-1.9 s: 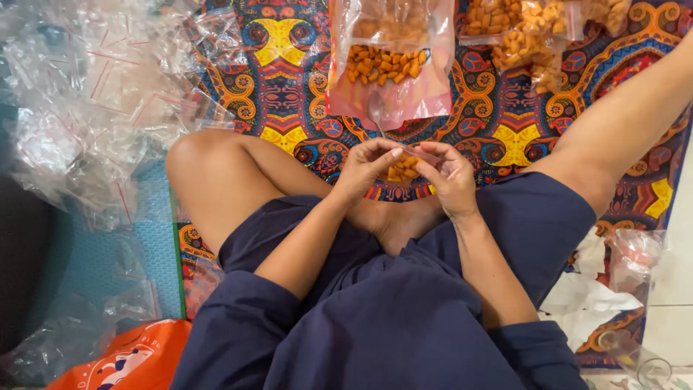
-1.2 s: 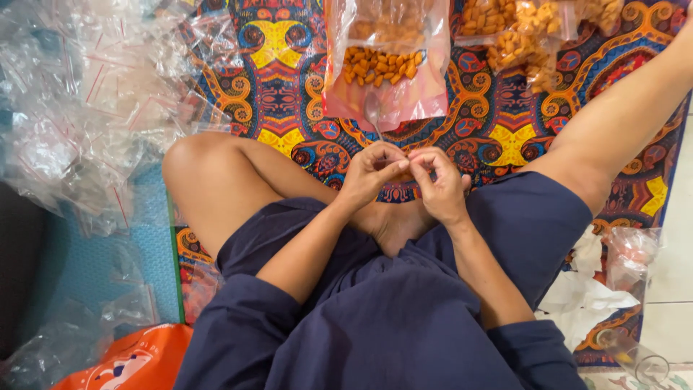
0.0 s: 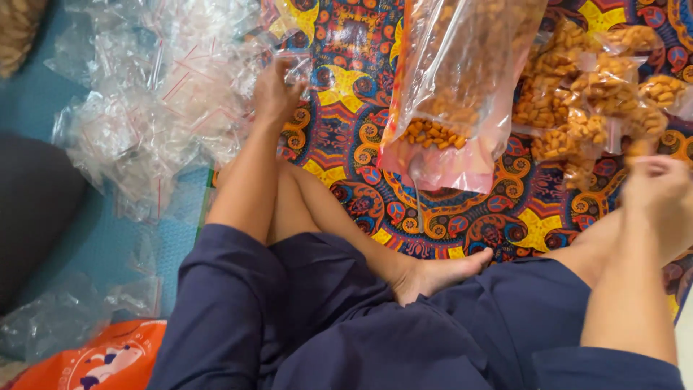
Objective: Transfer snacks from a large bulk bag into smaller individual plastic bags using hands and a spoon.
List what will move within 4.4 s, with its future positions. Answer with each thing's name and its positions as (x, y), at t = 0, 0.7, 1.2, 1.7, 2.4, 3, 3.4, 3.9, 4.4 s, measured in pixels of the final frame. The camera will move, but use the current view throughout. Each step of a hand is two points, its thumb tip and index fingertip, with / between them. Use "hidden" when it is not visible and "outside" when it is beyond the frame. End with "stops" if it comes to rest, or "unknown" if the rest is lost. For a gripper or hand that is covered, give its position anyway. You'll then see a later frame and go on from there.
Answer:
small clear zip bag of snacks: (641, 152) (619, 157) stops
small clear zip bag: (290, 68) (351, 78) (439, 203) (436, 210) (437, 216) (424, 203) (403, 188) (404, 189) (393, 184)
left hand: (307, 80)/(291, 65) (361, 114)/(336, 56) (432, 208)/(419, 149) (438, 211)/(440, 188) (435, 215)/(446, 199) (434, 210)/(435, 182) (424, 191)/(417, 164) (429, 199)/(419, 166) (424, 191)/(408, 165)
right hand: (643, 155)/(647, 155) (517, 202)/(520, 195) (442, 211)/(462, 193) (446, 218)/(462, 205) (418, 229)/(425, 214) (444, 216)/(442, 203) (404, 216)/(392, 216) (397, 216)/(400, 216) (410, 215)/(423, 207)

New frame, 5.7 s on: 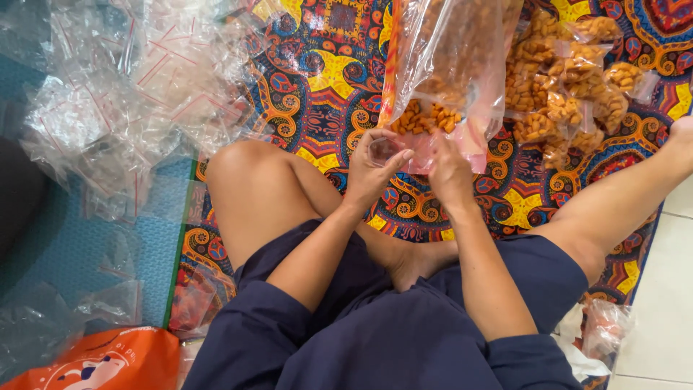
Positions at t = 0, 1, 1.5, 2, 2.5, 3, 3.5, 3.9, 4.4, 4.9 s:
small clear zip bag: (382, 152) (386, 151) (381, 152) (395, 156) (388, 158) (386, 162) (383, 164) (390, 167) (400, 170) (395, 162)
metal spoon: (431, 130) hidden hidden hidden hidden (436, 185) (430, 178) (440, 176) (452, 188) (433, 169)
left hand: (413, 154)/(398, 138) (413, 150)/(402, 139) (407, 148)/(396, 139) (419, 166)/(405, 140) (416, 168)/(401, 140) (415, 173)/(401, 146) (411, 172)/(396, 149) (415, 178)/(406, 151) (420, 181)/(413, 154) (417, 172)/(403, 150)
right hand: (442, 158)/(434, 128) (441, 126)/(435, 112) (418, 116)/(414, 113) (449, 131)/(442, 105) (431, 136)/(427, 114) (440, 201)/(441, 199) (423, 183)/(424, 180) (441, 193)/(440, 191) (465, 212)/(462, 211) (440, 184)/(439, 182)

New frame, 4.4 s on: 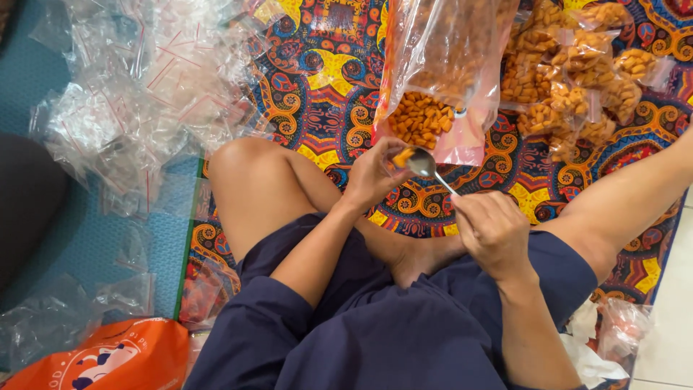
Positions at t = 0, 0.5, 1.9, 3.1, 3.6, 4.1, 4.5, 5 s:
metal spoon: (433, 173) (426, 161) (426, 155) (438, 160) (435, 164) (424, 158) (447, 157) (431, 160)
right hand: (459, 202)/(454, 202) (438, 177)/(437, 175) (449, 185)/(447, 183) (456, 188)/(457, 183) (446, 183)/(448, 180) (434, 174)/(434, 169) (460, 180)/(461, 173) (453, 191)/(449, 186)

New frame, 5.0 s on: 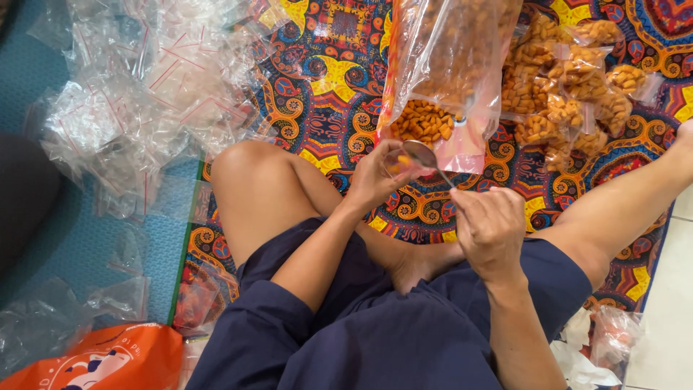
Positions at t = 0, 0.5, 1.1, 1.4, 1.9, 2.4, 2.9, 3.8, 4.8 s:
small clear zip bag: (400, 164) (389, 156) (381, 152) (381, 151) (394, 157) (398, 160) (388, 152) (398, 164) (391, 156)
metal spoon: (434, 166) (432, 161) (418, 159) (417, 167) (446, 161) (440, 159) (424, 168) (433, 165) (439, 142)
left hand: (416, 174)/(405, 150) (415, 162)/(404, 145) (405, 154)/(393, 139) (405, 155)/(392, 139) (417, 167)/(407, 144) (420, 171)/(410, 147) (407, 158)/(398, 138) (419, 174)/(409, 152) (412, 163)/(402, 144)
right hand: (456, 197)/(452, 192) (445, 182)/(441, 177) (425, 180)/(426, 171) (422, 183)/(420, 172) (454, 181)/(455, 170) (458, 192)/(454, 180) (428, 181)/(429, 173) (459, 200)/(451, 188) (454, 177)/(442, 160)

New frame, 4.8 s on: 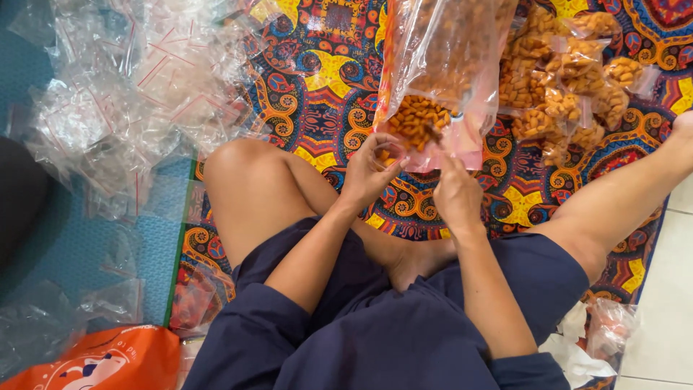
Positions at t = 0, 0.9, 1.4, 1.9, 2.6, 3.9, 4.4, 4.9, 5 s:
small clear zip bag: (388, 154) (388, 154) (399, 158) (397, 157) (388, 153) (401, 164) (394, 159) (390, 155) (387, 154)
metal spoon: (436, 139) (421, 167) (449, 164) (455, 156) (420, 163) (436, 176) (460, 155) (426, 160) (423, 157)
left hand: (409, 161)/(399, 141) (408, 159)/(398, 139) (417, 169)/(407, 145) (416, 172)/(406, 144) (416, 165)/(402, 137) (416, 175)/(410, 143) (412, 164)/(402, 139) (410, 159)/(398, 137) (408, 158)/(395, 135)
right hand: (451, 174)/(439, 156) (437, 185)/(432, 173) (475, 195)/(469, 176) (474, 193)/(470, 172) (433, 179)/(428, 168) (461, 218)/(450, 196) (473, 190)/(468, 171) (439, 174)/(436, 168) (435, 172)/(430, 164)

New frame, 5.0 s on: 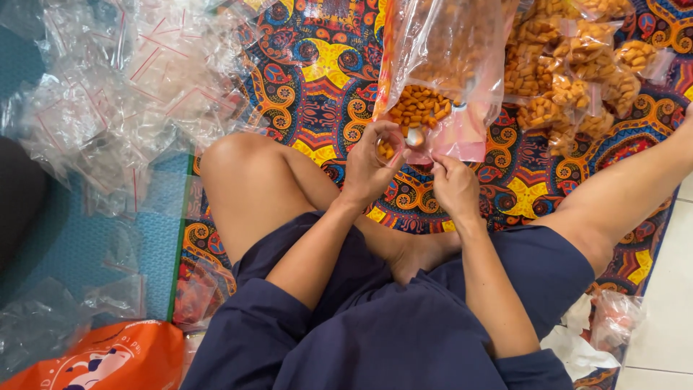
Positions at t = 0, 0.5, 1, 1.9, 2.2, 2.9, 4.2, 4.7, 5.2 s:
small clear zip bag: (388, 146) (384, 146) (390, 148) (391, 155) (394, 150) (459, 125) (462, 134) (478, 141) (441, 188)
metal spoon: (424, 148) (415, 149) (424, 150) (478, 152) (437, 148) (487, 145) stops
left hand: (409, 150)/(395, 127) (409, 149)/(395, 126) (415, 157)/(400, 127) (415, 166)/(404, 135) (408, 164)/(416, 125) (450, 131)/(451, 110) (446, 118)/(454, 116) (473, 136)/(476, 120) (437, 189)/(440, 182)
right hand: (438, 163)/(433, 155) (428, 167)/(425, 156) (437, 170)/(434, 158) (484, 185)/(478, 162) (435, 182)/(436, 160) (446, 141)/(458, 124) (497, 127)/(497, 130) (491, 136)/(495, 138) (445, 193)/(449, 183)

